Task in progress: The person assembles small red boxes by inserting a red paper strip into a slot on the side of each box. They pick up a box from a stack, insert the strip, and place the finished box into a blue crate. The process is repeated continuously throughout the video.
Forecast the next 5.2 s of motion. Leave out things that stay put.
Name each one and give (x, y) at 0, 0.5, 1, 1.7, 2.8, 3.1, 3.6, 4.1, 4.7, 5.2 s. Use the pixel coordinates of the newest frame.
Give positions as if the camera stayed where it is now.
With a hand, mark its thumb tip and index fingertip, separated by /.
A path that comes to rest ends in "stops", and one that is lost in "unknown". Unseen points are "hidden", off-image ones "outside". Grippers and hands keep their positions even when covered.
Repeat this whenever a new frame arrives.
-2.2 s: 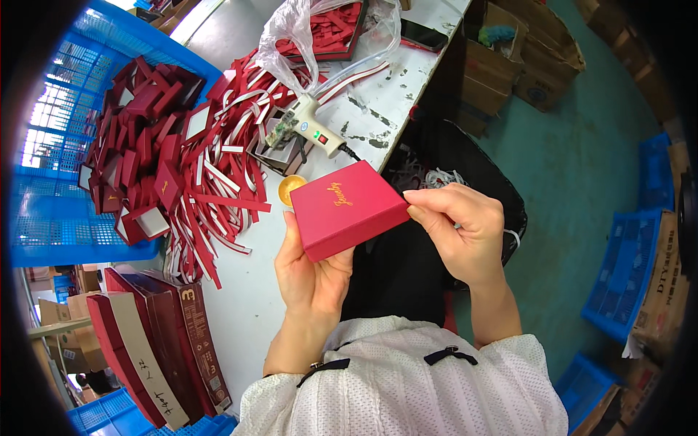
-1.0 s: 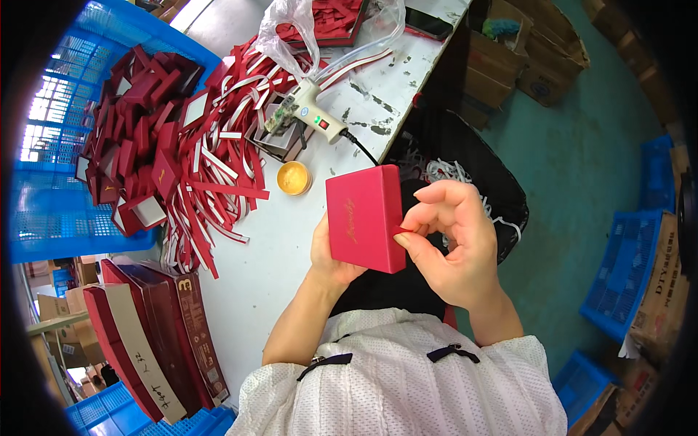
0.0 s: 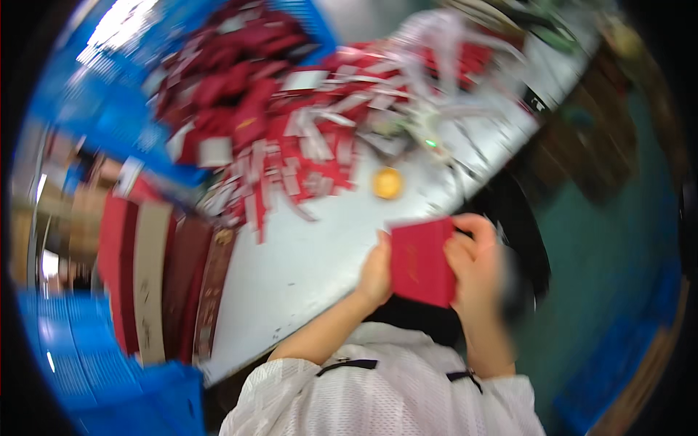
red jewelry box lid: (422, 262) (207, 355) hidden hidden hidden hidden hidden hidden hidden hidden
red paper strip: hidden hidden hidden hidden (444, 228) (450, 227) (449, 220) (455, 251) (460, 283) (317, 295)
left hand: (388, 234)/(415, 229) (168, 353)/(186, 346) (107, 308)/(115, 297) (288, 233)/(294, 221) (421, 335)/(431, 327) (447, 215)/(449, 220) (439, 209)/(440, 221) (460, 235)/(454, 238) (446, 250)/(449, 245) (183, 266)/(191, 269)
right hand: (446, 243)/(458, 223) (367, 282)/(361, 258) (368, 295)/(363, 286) (369, 296)/(365, 289) (441, 202)/(424, 203) (468, 248)/(457, 257) (471, 229)/(477, 215) (476, 242)/(477, 235) (480, 239)/(482, 242) (530, 262)/(533, 257)

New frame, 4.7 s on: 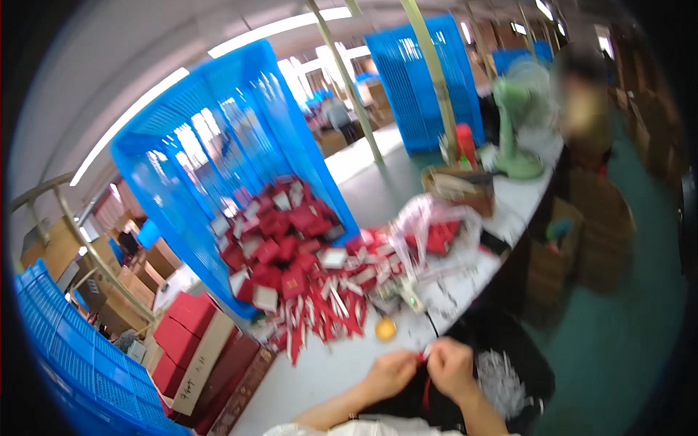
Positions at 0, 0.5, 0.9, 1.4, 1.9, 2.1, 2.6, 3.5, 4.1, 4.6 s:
red jewelry box lid: (334, 258) (334, 258) (334, 258) (334, 260) (395, 317) (404, 329) (402, 338) (404, 340) (402, 343) (408, 349)
red paper strip: (425, 381) (326, 377) (414, 353) (484, 337) (450, 308) (459, 316) (410, 358) (417, 360) (419, 355) (420, 353)
left hand: (413, 361)/(416, 359) (254, 347)/(258, 349) (406, 355)/(416, 351) (346, 269)/(337, 269) (353, 314)/(371, 309) (360, 348)/(390, 330) (385, 335)/(401, 328) (404, 348)/(407, 334) (369, 334)/(384, 328) (364, 334)/(389, 329)
right hand: (435, 351)/(437, 353) (525, 370)/(529, 365) (420, 363)/(423, 348) (482, 349)/(473, 365) (439, 324)/(440, 328) (442, 329)/(451, 331) (421, 364)/(431, 369) (426, 369)/(433, 375) (446, 357)/(444, 347) (441, 352)/(439, 344)

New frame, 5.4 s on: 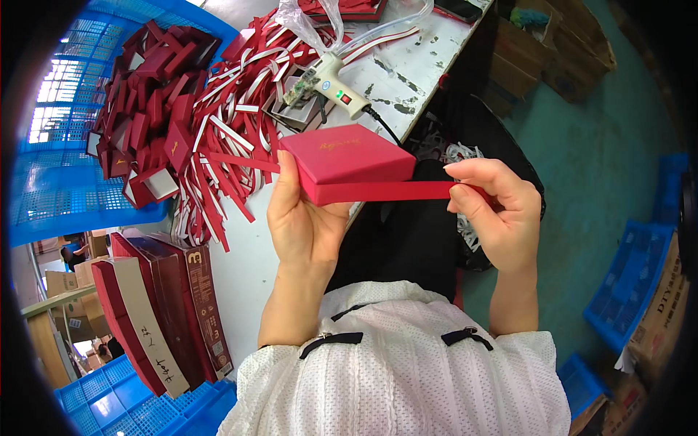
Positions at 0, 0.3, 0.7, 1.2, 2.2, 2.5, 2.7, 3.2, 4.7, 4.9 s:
red jewelry box lid: (347, 160) (361, 177) (347, 163) (354, 179) (343, 184) (350, 189) (359, 201) (369, 224) hidden hidden
red paper strip: (387, 192) (386, 198) (384, 194) (371, 205) (397, 187) (405, 219) (389, 228) (398, 239) hidden hidden
left hand: (278, 158)/(311, 142) (284, 166)/(320, 147) (290, 167)/(321, 144) (285, 180)/(318, 162) (277, 185)/(311, 170) (303, 184)/(337, 168) (322, 178)/(357, 163) (337, 194)/(369, 179) (135, 366)/(138, 357) (133, 376)/(138, 366)
right hand: (450, 187)/(450, 173) (435, 186)/(430, 167) (438, 193)/(436, 172) (423, 179)/(421, 162) (447, 161)/(474, 149) (423, 186)/(439, 179) (397, 209)/(415, 208) (400, 233)/(467, 131) (293, 246)/(288, 240) (279, 261)/(275, 255)

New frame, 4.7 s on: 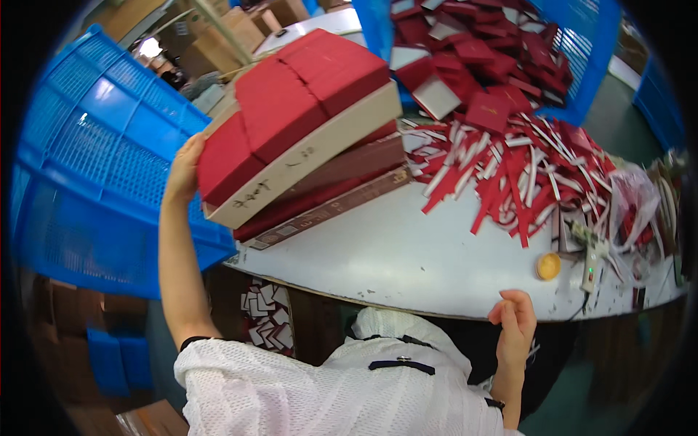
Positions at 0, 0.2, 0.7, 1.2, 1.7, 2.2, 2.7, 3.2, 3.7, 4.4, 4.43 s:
red jewelry box lid: (487, 111) (487, 111) (487, 111) (487, 111) (487, 111) (487, 111) (487, 111) (488, 105) (577, 243) (600, 320) (599, 323)
red paper strip: hidden hidden hidden (515, 309) (566, 353) (522, 315) (556, 336) (584, 387) (582, 331) (589, 358) (579, 362)
white backing paper strip: hidden hidden hidden (530, 246) (568, 354) (530, 334) hidden hidden hidden hidden hidden
left hand: (199, 136)/(212, 134) (185, 139)/(200, 140) (223, 97)/(216, 88) (525, 263)/(527, 263) (536, 316)/(531, 317) (487, 265)/(498, 267) (553, 333)/(555, 343) (499, 123)/(474, 99) (556, 277)/(578, 223) (591, 305)/(598, 309) (591, 306)/(597, 311)
right hand: (506, 303)/(504, 294) (477, 291)/(475, 282) (472, 223)/(470, 212) (536, 262)/(538, 251) (542, 331)/(549, 331) (549, 364)/(550, 362) (571, 355)/(585, 341) (580, 395)/(565, 391) (571, 331)/(586, 320) (587, 373)/(575, 371) (584, 373)/(573, 374)

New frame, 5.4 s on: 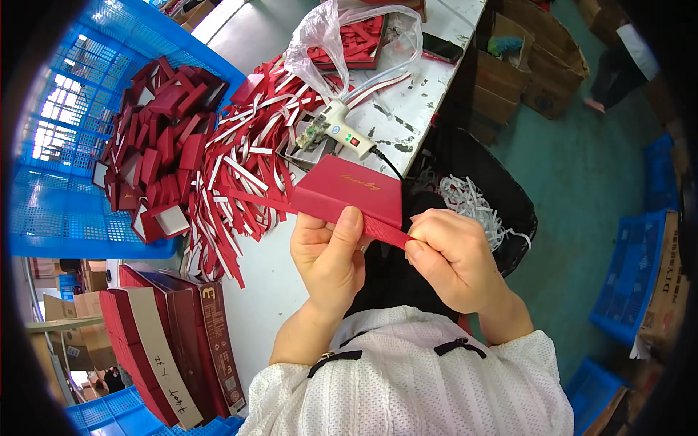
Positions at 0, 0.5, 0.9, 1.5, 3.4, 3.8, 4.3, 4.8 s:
red jewelry box lid: (349, 194) (357, 198) (367, 204) (370, 200) (361, 199) (370, 206) (379, 215) (379, 235)
red paper strip: (387, 234) (384, 221) (388, 222) (388, 219) (383, 219) (388, 227) (417, 239) (404, 248)
left hand: (343, 211)/(345, 185) (296, 207)/(314, 183) (294, 204)/(316, 183) (303, 197)/(328, 182) (301, 199)/(326, 185) (309, 208)/(333, 194) (351, 201)/(379, 188) (346, 209)/(378, 194)
right hand: (413, 246)/(424, 252) (438, 208)/(424, 192) (433, 208)/(422, 192) (440, 207)/(434, 190) (434, 200)/(432, 186) (431, 203)/(431, 181) (432, 214)/(437, 197) (407, 236)/(447, 163)

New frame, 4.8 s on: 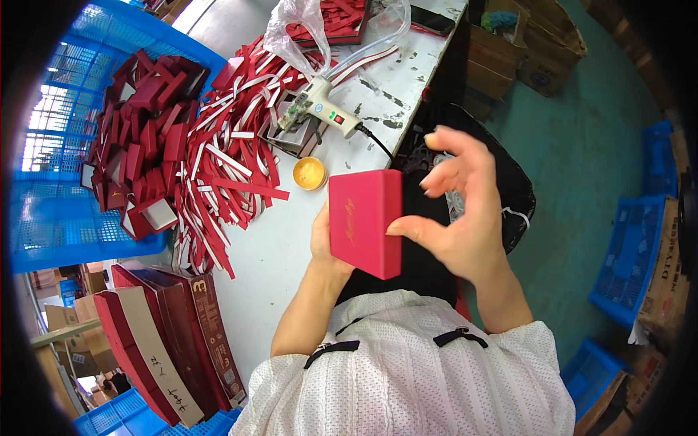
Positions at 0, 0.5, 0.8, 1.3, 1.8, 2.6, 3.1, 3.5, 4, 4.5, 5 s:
red jewelry box lid: (365, 221) (329, 238) (313, 285) (124, 416) hidden hidden hidden hidden hidden hidden hidden
red paper strip: hidden hidden hidden (262, 187) (233, 208) (324, 215) (361, 222) (375, 230) (346, 231) (275, 297) (578, 199)
white backing paper strip: hidden hidden hidden hidden (233, 208) (320, 214) (347, 219) (401, 197) (439, 181) hidden hidden
left hand: (331, 192)/(365, 175) (274, 242)/(295, 213) (304, 282)/(308, 285) outside/(129, 432) (140, 391)/(146, 386) (293, 222)/(315, 211) (353, 230)/(368, 231) (376, 238)/(375, 241) (296, 257)/(302, 246) (264, 297)/(275, 298) (167, 181)/(172, 186)
right hand: (397, 222)/(439, 139) (346, 234)/(352, 251) (301, 269)/(308, 270) (284, 200)/(275, 193) (265, 216)/(261, 212) (362, 250)/(353, 255) (376, 240)/(371, 222) (391, 241)/(396, 239) (471, 168)/(468, 168) (454, 179)/(448, 156) (579, 201)/(554, 231)

